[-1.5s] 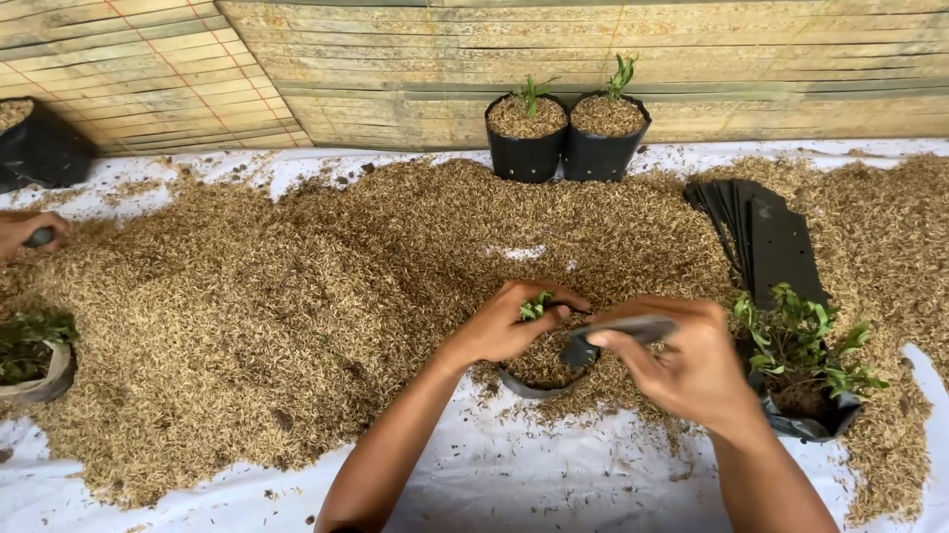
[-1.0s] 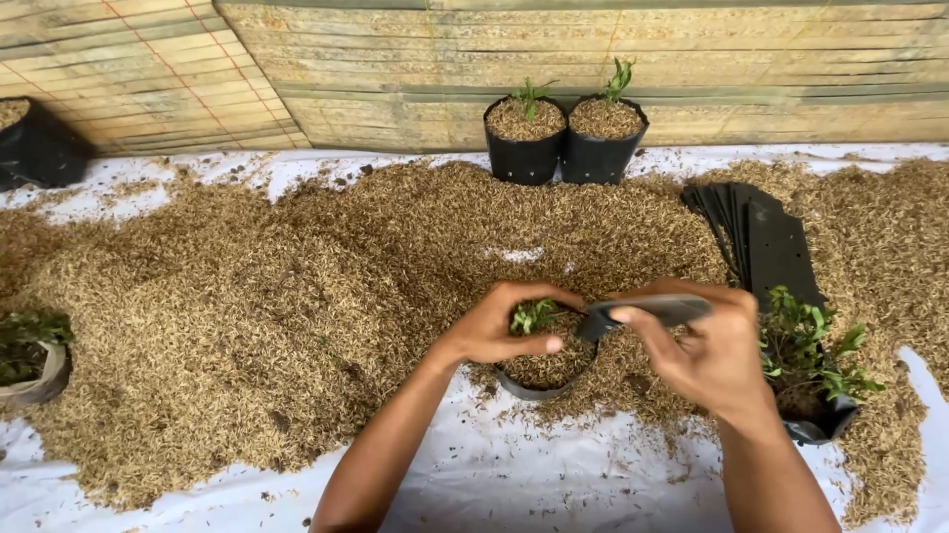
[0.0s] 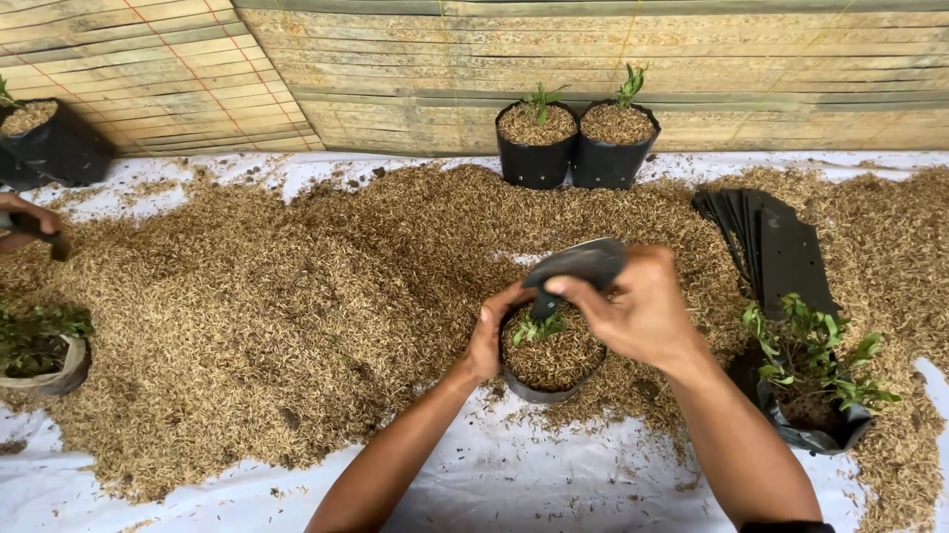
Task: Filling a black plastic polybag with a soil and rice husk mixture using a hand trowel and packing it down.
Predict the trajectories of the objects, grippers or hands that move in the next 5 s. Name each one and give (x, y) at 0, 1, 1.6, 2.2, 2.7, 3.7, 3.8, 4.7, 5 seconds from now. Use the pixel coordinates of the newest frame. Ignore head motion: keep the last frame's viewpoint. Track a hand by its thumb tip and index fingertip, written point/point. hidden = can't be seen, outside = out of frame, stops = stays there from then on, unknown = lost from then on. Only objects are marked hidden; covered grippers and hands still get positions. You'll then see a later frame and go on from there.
black hand trowel: (569, 275) (537, 298) (580, 270) (632, 289) (625, 315) (602, 291) (606, 287) (578, 267) (615, 268)
left hand: (496, 301)/(559, 273) (493, 296)/(551, 285) (525, 279)/(579, 276) (538, 384)/(570, 307) (551, 351)/(553, 330) (570, 408)/(530, 302) stops
right hand: (556, 280)/(543, 277) (528, 307)/(518, 307) (567, 276)/(559, 272) (625, 298)/(616, 292) (612, 317)/(604, 315) (587, 295)/(580, 296) (589, 291)/(584, 292) (567, 271)/(558, 271) (598, 278)/(596, 284)

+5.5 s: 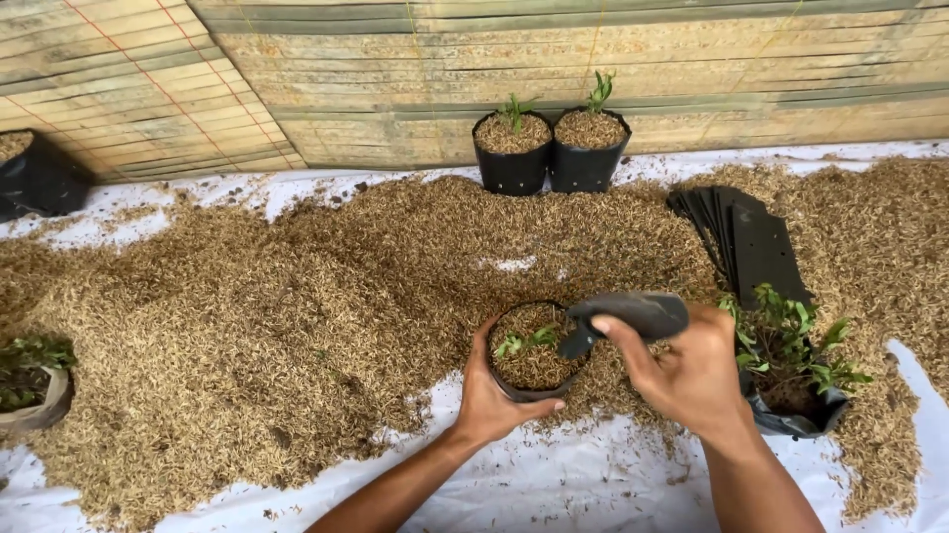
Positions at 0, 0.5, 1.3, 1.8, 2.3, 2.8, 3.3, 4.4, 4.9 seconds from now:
black hand trowel: (615, 317) (558, 356) (608, 295) (581, 338) (577, 295) (590, 308) stops
filled black polybag with seedling: (534, 354) (532, 353) (540, 355) (534, 355) (536, 358) (527, 345) (604, 255) (675, 127) (669, 148)
left hand: (562, 403)/(504, 314) (565, 404)/(508, 314) (565, 405)/(507, 315) (569, 403)/(508, 312) (555, 403)/(501, 318) (541, 397)/(485, 302) (595, 336)/(559, 198) (576, 318)/(545, 207) (548, 315)/(549, 265)
right hand: (603, 325)/(596, 319) (548, 362)/(540, 353) (595, 302)/(589, 298) (573, 341)/(566, 337) (599, 296)/(584, 262) (565, 434)/(539, 279) (621, 303)/(617, 202) (644, 168)/(688, 109) (667, 196)/(695, 129)

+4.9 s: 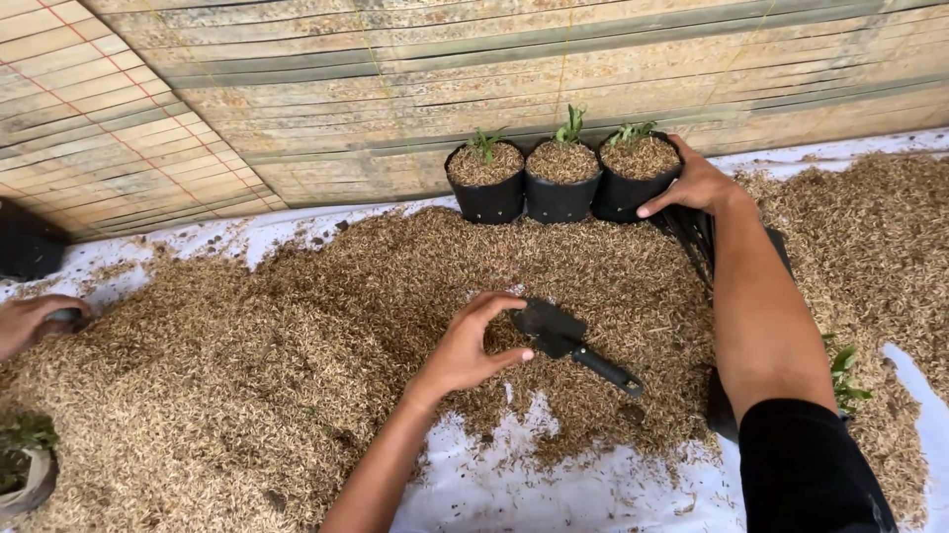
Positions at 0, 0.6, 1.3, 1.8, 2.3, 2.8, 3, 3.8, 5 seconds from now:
black hand trowel: (566, 339) (566, 339) (566, 339) (562, 337) (558, 336) (587, 435) (565, 368) hidden (386, 400)
black plastic polybag: (777, 252) (762, 281) (589, 284) (498, 347) (486, 353) (445, 342) (434, 338) (463, 341) (440, 350)
left hand: (529, 355)/(527, 302) (523, 361)/(521, 320) (547, 346)/(509, 271) (522, 380)/(491, 303) (500, 383)/(484, 323) (471, 368)/(447, 317) (457, 368)/(434, 318) (467, 378)/(441, 316) (465, 386)/(431, 327)
right hand: (643, 216)/(665, 144) (734, 252)/(738, 260) (598, 272)/(600, 262) (525, 357)/(541, 357) (592, 371)/(594, 362) (629, 424)/(612, 414) (609, 385)/(586, 373) (469, 408)/(465, 398) (451, 428)/(460, 422)

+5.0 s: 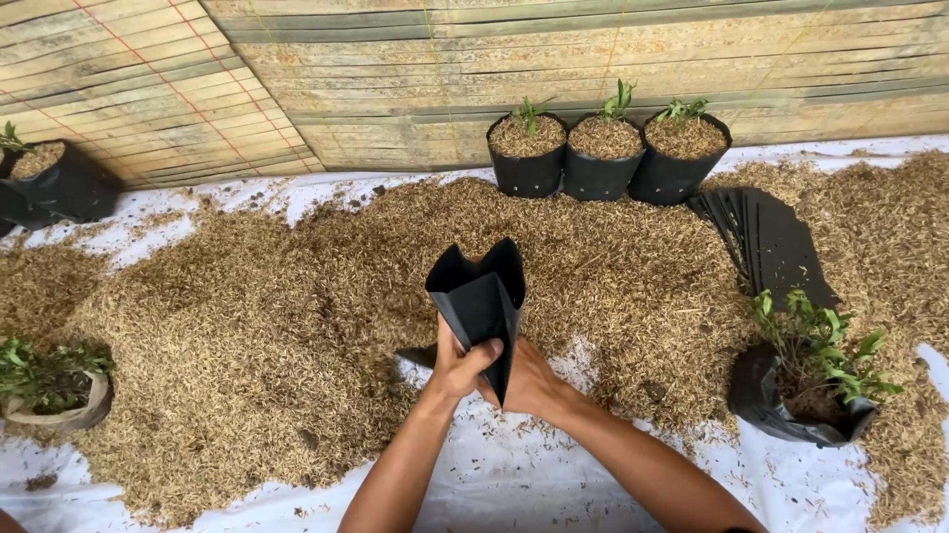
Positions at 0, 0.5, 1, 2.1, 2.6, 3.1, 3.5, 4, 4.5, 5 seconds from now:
black hand trowel: (421, 357) (417, 334) (512, 278) hidden (499, 216) (444, 196) (492, 220) (522, 223) (569, 410) (576, 349)
black plastic polybag: (480, 306) (489, 309) (434, 294) (391, 274) (381, 270) (381, 271) (386, 274) (397, 270) (424, 282) (427, 281)
left hand: (501, 345)/(473, 285) (506, 349)/(469, 285) (463, 323)/(445, 271) (420, 290)/(396, 265) (410, 288)/(387, 260) (408, 290)/(382, 252) (412, 294)/(392, 263) (418, 296)/(400, 259) (445, 309)/(432, 262) (452, 306)/(429, 262)
right hand: (482, 387)/(491, 383) (481, 351)/(488, 345) (512, 320)/(521, 314) (507, 203)/(500, 181) (525, 227)/(509, 210) (455, 204)/(445, 193) (533, 222)/(515, 214) (549, 226)/(528, 211) (619, 400)/(625, 409) (594, 357)/(599, 356)

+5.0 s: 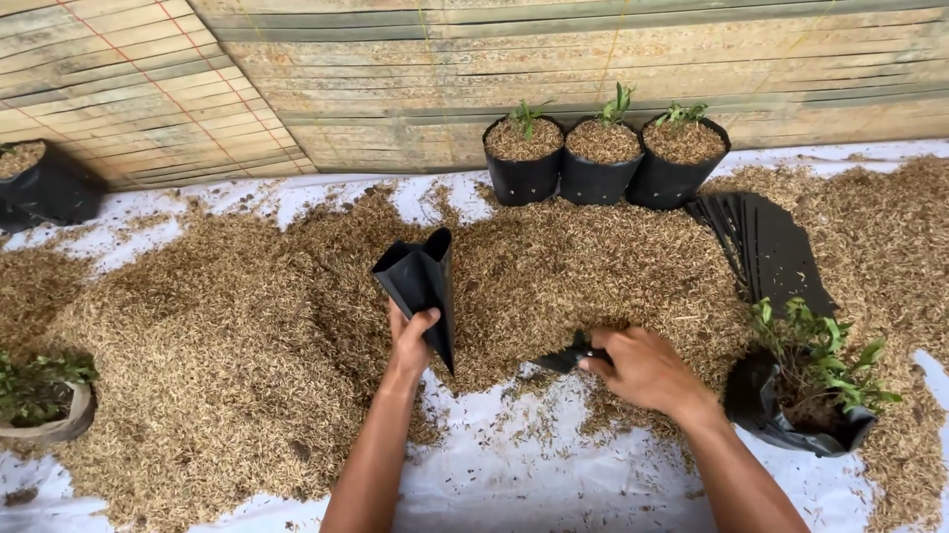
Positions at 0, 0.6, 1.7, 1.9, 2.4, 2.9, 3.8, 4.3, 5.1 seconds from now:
black hand trowel: (571, 355) (576, 325) (659, 311) (646, 305) (617, 313) (603, 326) (573, 354) (579, 358) (583, 318)
black plastic polybag: (420, 287) (509, 337) (556, 354) (558, 356) (564, 368) (556, 367) (548, 371) (544, 367) (551, 341)
left hand: (445, 312)/(421, 268) (531, 373)/(500, 294) (562, 367)/(550, 308) (560, 366)/(551, 308) (564, 376)/(550, 321) (505, 353)/(545, 313) (510, 331)/(530, 320) (508, 323)/(524, 311) (563, 393)/(563, 381)
right hand: (589, 363)/(594, 361) (582, 335)/(594, 331) (687, 315)/(715, 318) (679, 295)/(699, 300) (658, 305)/(672, 279) (603, 346)/(605, 351) (581, 366)/(574, 356) (578, 367)/(575, 355) (586, 327)/(592, 304)

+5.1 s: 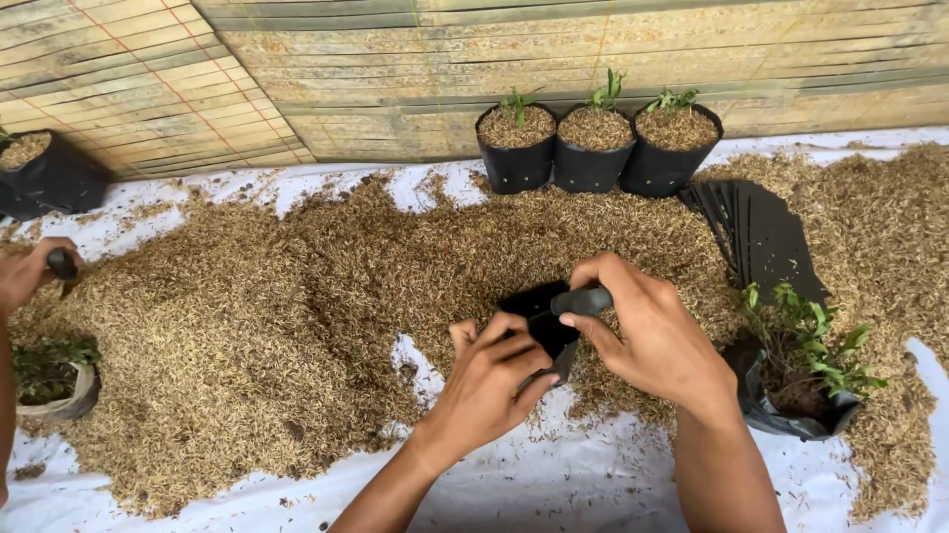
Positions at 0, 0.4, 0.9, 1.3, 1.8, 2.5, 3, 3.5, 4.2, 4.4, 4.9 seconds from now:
black hand trowel: (571, 305) (554, 338) (555, 346) (536, 332) (546, 346) (654, 257) (603, 290) (608, 284) (601, 339) (596, 340) (554, 351)
black plastic polybag: (541, 329) (525, 357) (540, 365) (528, 356) (531, 351) (547, 369) (553, 357) (556, 359) (550, 360) (552, 359) (537, 357)
left hand: (552, 380)/(552, 368) (521, 398)/(520, 381) (509, 341)/(508, 327) (472, 321)/(518, 303) (479, 287)/(528, 284) (532, 334)/(549, 336) (530, 316)/(547, 316) (530, 344)/(517, 289) (513, 302)/(520, 299) (510, 302)/(520, 297) (513, 313)/(517, 305)
right hand: (574, 314)/(579, 291) (552, 344)/(559, 327) (564, 352)/(533, 328) (548, 337)/(518, 322) (568, 348)/(526, 340) (679, 241)/(692, 239) (644, 303)/(631, 293) (652, 297)/(632, 282) (649, 342)/(649, 336) (633, 358)/(627, 342) (564, 358)/(542, 350)

